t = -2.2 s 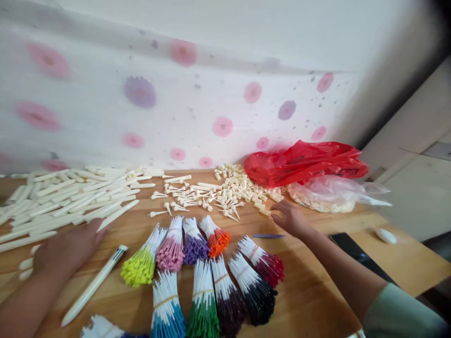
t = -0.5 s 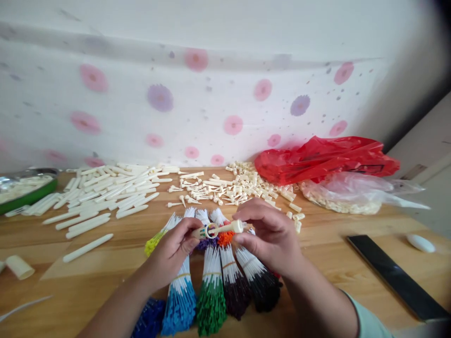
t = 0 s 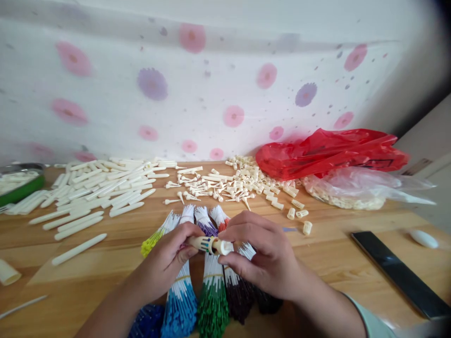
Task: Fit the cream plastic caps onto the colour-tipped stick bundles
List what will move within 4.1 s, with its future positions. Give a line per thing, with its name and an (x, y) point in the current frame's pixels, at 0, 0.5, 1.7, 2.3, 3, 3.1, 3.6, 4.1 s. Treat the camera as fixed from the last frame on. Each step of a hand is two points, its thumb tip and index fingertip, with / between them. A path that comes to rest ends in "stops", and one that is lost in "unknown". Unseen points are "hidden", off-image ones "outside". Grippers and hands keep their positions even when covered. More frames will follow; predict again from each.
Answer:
cream pen barrel with coloured refills: (200, 243) (194, 246) (192, 250) (196, 250) (197, 253) (198, 253) stops
cream stemmed cap: (225, 248) (216, 239) hidden (221, 258) (220, 259) (220, 260) (218, 251) (221, 246)
left hand: (194, 245)/(201, 239) (193, 250)/(198, 241) (188, 248)/(199, 248) (195, 251)/(206, 244) (196, 254)/(206, 248) (197, 256)/(206, 249) (199, 258)/(206, 253) (202, 257)/(200, 264)
right hand: (221, 263)/(217, 243) (214, 259)/(218, 242) (227, 258)/(225, 259) (224, 279)/(220, 254) (226, 279)/(220, 255) (223, 280)/(217, 257) (217, 266)/(214, 247) (221, 255)/(221, 247)

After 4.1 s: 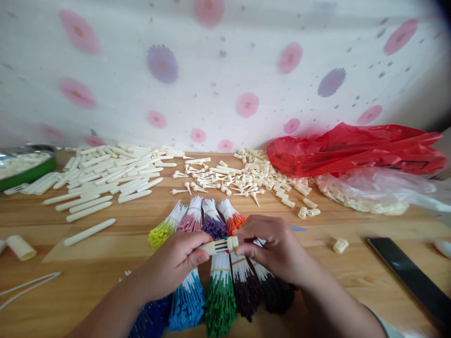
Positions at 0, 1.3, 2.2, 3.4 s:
cream pen barrel with coloured refills: (206, 249) (204, 243) (204, 241) (196, 260)
cream stemmed cap: (233, 243) (231, 237) (230, 235) (211, 215)
left hand: (211, 252)/(208, 258) (209, 248)/(208, 247) (208, 244)/(208, 243) (205, 241)/(210, 250)
right hand: (234, 254)/(233, 245) (231, 247)/(232, 242) (236, 238)/(236, 241) (222, 249)/(200, 232)

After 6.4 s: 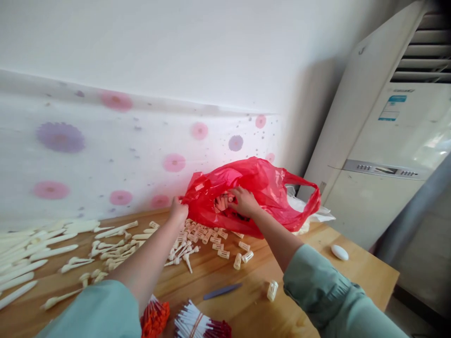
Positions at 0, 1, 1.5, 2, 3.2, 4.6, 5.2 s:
red plastic bag: (247, 195) (266, 220) (255, 206) (260, 209) stops
cream pen barrel: (18, 294) hidden hidden outside outside outside outside
left hand: (191, 195)/(188, 192) outside outside outside outside outside outside
right hand: (233, 204)/(230, 193) (210, 289)/(200, 283) (243, 226)/(244, 226) unknown

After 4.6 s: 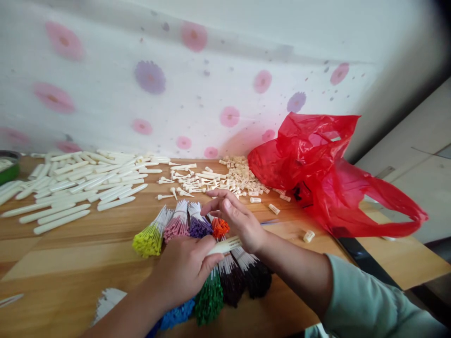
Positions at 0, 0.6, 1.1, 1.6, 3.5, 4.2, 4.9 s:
cream pen barrel: (215, 249) (212, 247) (203, 229) (208, 234) hidden (207, 161) (207, 161)
cream slotted cap: (233, 242) (227, 240) hidden hidden hidden (216, 162) (216, 162)
cream pen barrel: hidden hidden hidden hidden (114, 205) (165, 207) (209, 243)
cream slotted cap: hidden hidden hidden hidden hidden (201, 200) (233, 238)
left hand: (220, 252)/(209, 260) (217, 249)/(206, 268) (205, 231)/(197, 251) (211, 239)/(201, 254) (115, 208)/(117, 202) (174, 212)/(165, 208) (215, 246)/(208, 257)
right hand: (225, 202)/(209, 196) (220, 223)/(192, 205) (213, 231)/(205, 222) (213, 226)/(218, 226) (209, 169)/(211, 165) (203, 208)/(206, 197) (230, 208)/(208, 191)

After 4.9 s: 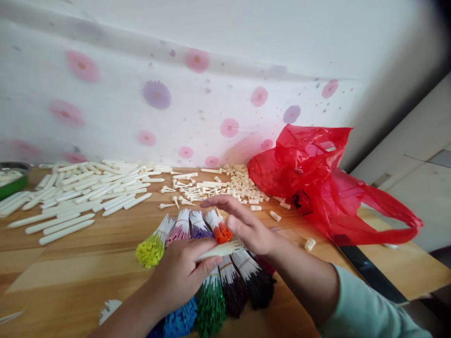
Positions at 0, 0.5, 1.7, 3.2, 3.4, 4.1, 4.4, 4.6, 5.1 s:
cream pen barrel: (213, 252) (211, 251) (211, 249) (161, 206) (153, 213) (153, 224) (150, 221) (161, 223) (166, 221)
cream slotted cap: (236, 245) (230, 242) hidden (174, 195) (166, 202) (167, 216) (164, 213) (173, 214) (178, 211)
dark blue-tipped stick bundle: (118, 317) (118, 317) (118, 317) (118, 317) (118, 317) (110, 337) (146, 315) (158, 301) (160, 304)
light blue-tipped stick bundle: (182, 315) (182, 315) (182, 315) (182, 315) (182, 315) (182, 315) (193, 283) (202, 272) (199, 298)
green-tipped stick bundle: (211, 300) (211, 300) (211, 300) (211, 300) (211, 300) (211, 300) (211, 300) (224, 291) (219, 284)
left hand: (218, 255)/(211, 266) (216, 255)/(206, 270) (209, 252)/(201, 258) (164, 216)/(165, 216) (158, 220)/(154, 223) (154, 230)/(150, 235) (152, 228)/(149, 232) (159, 227)/(157, 230) (169, 225)/(165, 230)
right hand: (234, 216)/(213, 200) (227, 195)/(210, 195) (214, 247)/(218, 241) (200, 208)/(199, 208) (191, 226)/(190, 223) outside outside/(147, 324) outside/(155, 301) (209, 333)/(196, 324)

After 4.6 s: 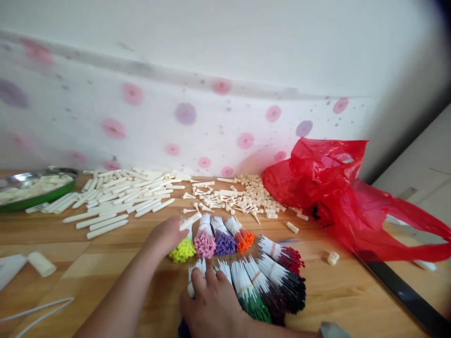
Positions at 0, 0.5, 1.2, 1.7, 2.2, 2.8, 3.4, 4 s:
cream pen barrel: (186, 223) (191, 221) (194, 221) (196, 221) (196, 221) (194, 219) (198, 213) (198, 222)
cream slotted cap: (197, 216) (201, 213) (203, 212) (205, 211) (204, 212) (201, 207) (204, 203) (204, 212)
orange-tipped stick bundle: (240, 235) (240, 235) (240, 235) (240, 235) (240, 235) (240, 235) (250, 218) (247, 216)
dark blue-tipped stick bundle: (193, 291) (205, 285) (205, 285) (205, 285) (205, 285) (215, 292) (221, 288) (221, 288)
light blue-tipped stick bundle: (224, 274) (226, 297) (226, 289) (210, 304) (231, 282) (229, 264) (244, 274) (244, 274)
green-tipped stick bundle: (248, 293) (245, 284) (249, 287) (233, 305) (250, 276) (259, 264) stops
dark brown-tipped stick bundle: (265, 287) (261, 275) (269, 266) (264, 252) stops
black-tipped stick bundle: (284, 282) (284, 282) (280, 257) (283, 247) (283, 247) (283, 247) (283, 247) hidden
dark red-tipped stick bundle: (283, 254) (283, 254) (282, 241) (278, 232) stops
right hand: (173, 333)/(185, 295) (238, 330)/(228, 317) (275, 303)/(266, 256) outside/(214, 315) (264, 306)/(244, 297) (224, 323)/(217, 317) (254, 211)/(250, 213) (212, 234)/(207, 237)

